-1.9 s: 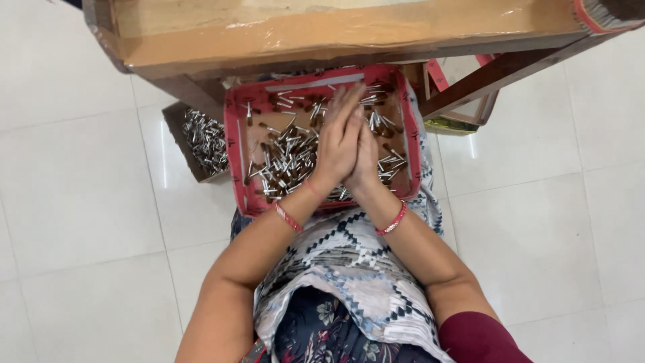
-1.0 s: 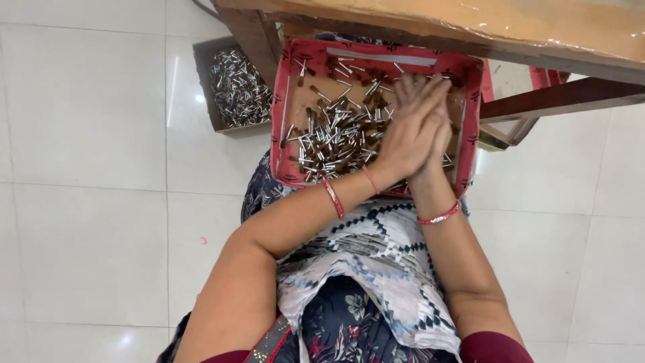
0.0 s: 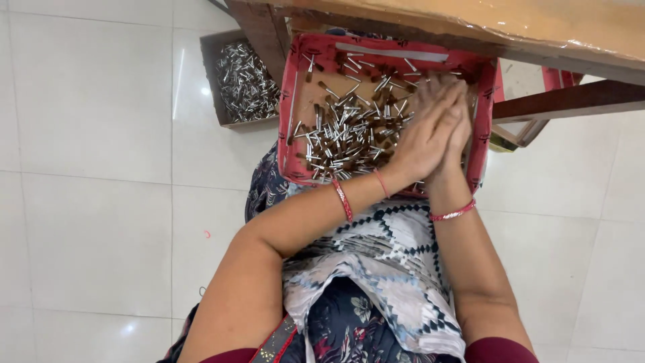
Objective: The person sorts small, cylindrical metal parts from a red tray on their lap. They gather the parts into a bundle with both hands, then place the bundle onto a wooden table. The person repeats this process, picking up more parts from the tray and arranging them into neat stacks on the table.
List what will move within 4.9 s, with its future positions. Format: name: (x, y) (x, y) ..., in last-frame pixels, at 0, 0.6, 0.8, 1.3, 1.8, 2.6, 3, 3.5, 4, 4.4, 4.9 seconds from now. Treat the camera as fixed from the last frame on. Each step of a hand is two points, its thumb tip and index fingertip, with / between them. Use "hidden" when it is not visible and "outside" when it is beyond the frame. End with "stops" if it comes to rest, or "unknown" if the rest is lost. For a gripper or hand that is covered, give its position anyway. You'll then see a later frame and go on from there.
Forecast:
left hand: (454, 111)/(461, 82) (450, 100)/(455, 76) (440, 86)/(442, 58) (438, 84)/(439, 59) (459, 118)/(462, 90) (448, 106)/(459, 83) (446, 99)/(447, 74) (427, 80)/(444, 67) (402, 135)/(399, 126) (401, 138)/(401, 130) (390, 105)/(393, 86)
right hand: (455, 95)/(436, 77) (461, 105)/(447, 78) (464, 110)/(451, 79) (462, 110)/(446, 81) (464, 103)/(445, 76) (454, 106)/(442, 79) (446, 98)/(422, 79) (441, 108)/(425, 82) (431, 106)/(424, 94) (431, 104)/(415, 98) (435, 106)/(418, 98)

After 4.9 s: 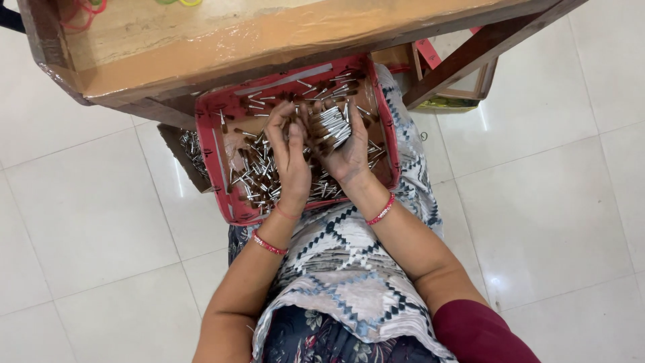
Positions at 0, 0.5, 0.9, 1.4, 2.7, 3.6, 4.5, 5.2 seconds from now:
left hand: (293, 127)/(290, 108) (294, 107)/(300, 83) (332, 135)/(327, 126) (322, 146)/(314, 139) (294, 103)/(305, 83) (352, 96)/(351, 72) (368, 104)/(367, 76) (355, 96)/(360, 69)
right hand: (352, 103)/(331, 103) (345, 105)/(324, 108) (352, 106)/(327, 107) (356, 107)/(325, 103) (341, 113)/(323, 112) (366, 99)/(349, 84) (369, 91)/(354, 70) (367, 86)/(350, 78)

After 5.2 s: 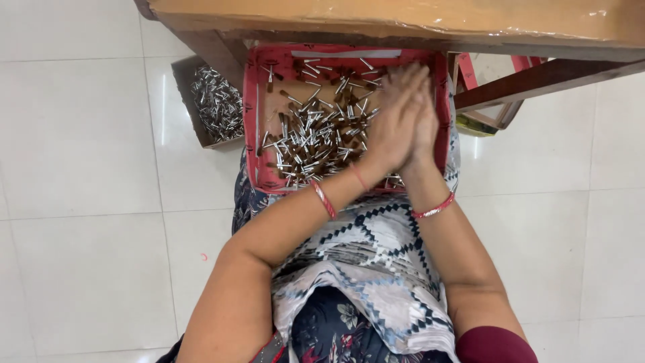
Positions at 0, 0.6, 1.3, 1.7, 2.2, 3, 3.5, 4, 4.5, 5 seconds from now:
left hand: (417, 93)/(424, 67) (417, 84)/(415, 56) (423, 90)/(426, 61) (405, 69)/(405, 39) (408, 66)/(408, 42) (419, 100)/(421, 71) (404, 68)/(407, 45) (427, 96)/(427, 64) (382, 111)/(390, 95) (371, 128)/(369, 119)
right hand: (422, 86)/(401, 75) (425, 89)/(412, 66) (426, 87)/(414, 59) (412, 79)/(389, 68) (411, 76)/(388, 65) (418, 81)/(390, 64) (417, 78)/(393, 60) (421, 83)/(388, 61) (417, 97)/(401, 74) (418, 95)/(394, 78)

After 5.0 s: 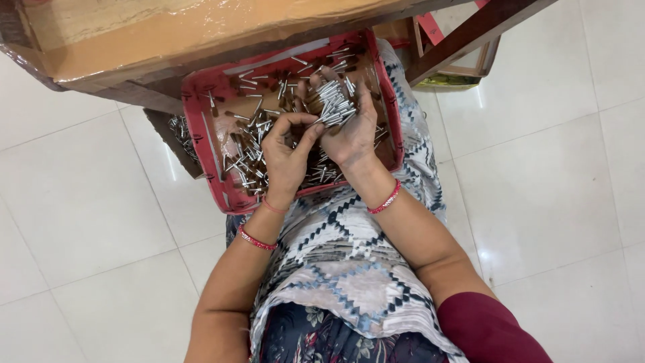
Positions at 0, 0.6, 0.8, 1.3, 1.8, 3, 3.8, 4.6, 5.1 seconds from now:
bundle of small metal brush tips: (332, 103) (323, 115) (321, 115) hidden hidden hidden hidden hidden hidden
left hand: (319, 128)/(314, 120) (294, 98)/(289, 71) (291, 90)/(286, 58) (333, 87)/(331, 64) (335, 46)/(330, 22) (337, 65)/(336, 42) (338, 63)/(337, 37) (360, 74)/(360, 43) (355, 63)/(354, 33)
right hand: (359, 80)/(327, 71) (354, 84)/(323, 93) (336, 89)/(317, 89) (342, 87)/(317, 76) (343, 60)/(324, 53) (352, 81)/(339, 70) (362, 71)/(344, 59) (370, 71)/(348, 58) (375, 74)/(357, 57)

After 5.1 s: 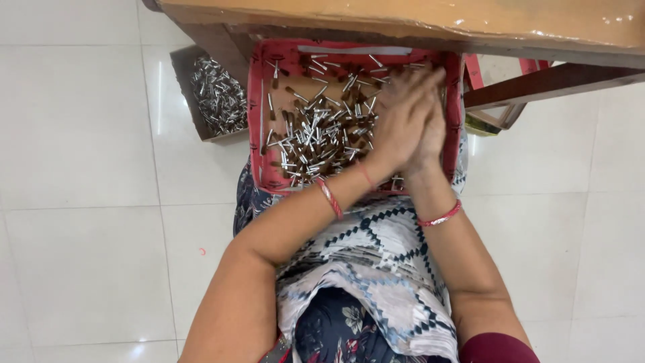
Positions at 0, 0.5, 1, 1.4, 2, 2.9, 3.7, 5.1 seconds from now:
left hand: (422, 77)/(429, 49) (422, 73)/(424, 50) (421, 73)/(425, 52) (433, 86)/(439, 55) (410, 61)/(408, 42) (432, 100)/(445, 72) (430, 99)/(439, 68) (404, 80)/(411, 51)
right hand: (433, 93)/(418, 72) (433, 92)/(417, 71) (429, 87)/(408, 73) (435, 86)/(422, 58) (415, 77)/(396, 66) (428, 95)/(417, 69) (430, 93)/(416, 62) (430, 86)/(402, 71)

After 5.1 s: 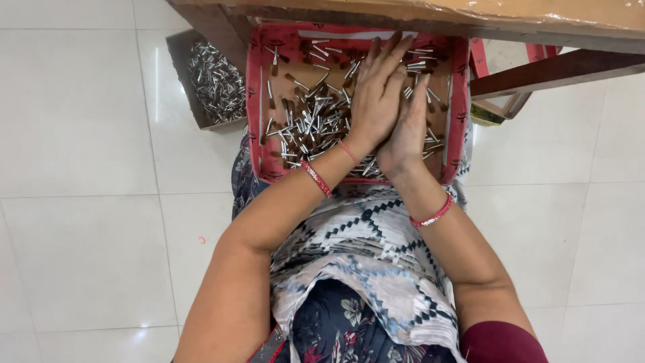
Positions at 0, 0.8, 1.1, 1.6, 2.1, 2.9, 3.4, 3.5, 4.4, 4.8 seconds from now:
bundle of small metal brush tips: (400, 113) (398, 110) (394, 116) (387, 125) (381, 137) (380, 120) (373, 114) (369, 113) hidden hidden
left hand: (406, 80)/(413, 50) (400, 77)/(407, 47) (406, 80)/(410, 52) (391, 78)/(400, 53) (368, 121)/(392, 70) (395, 92)/(409, 62) (392, 89)/(406, 67) (387, 84)/(397, 58) (398, 110)/(410, 77) (353, 115)/(362, 79)
right hand: (431, 86)/(404, 70) (433, 89)/(414, 69) (436, 86)/(396, 75) (423, 110)/(401, 94) (437, 139)/(386, 104) (426, 97)/(393, 77) (412, 89)/(375, 67) (403, 89)/(379, 73) (408, 94)/(370, 70) (408, 94)/(374, 69)

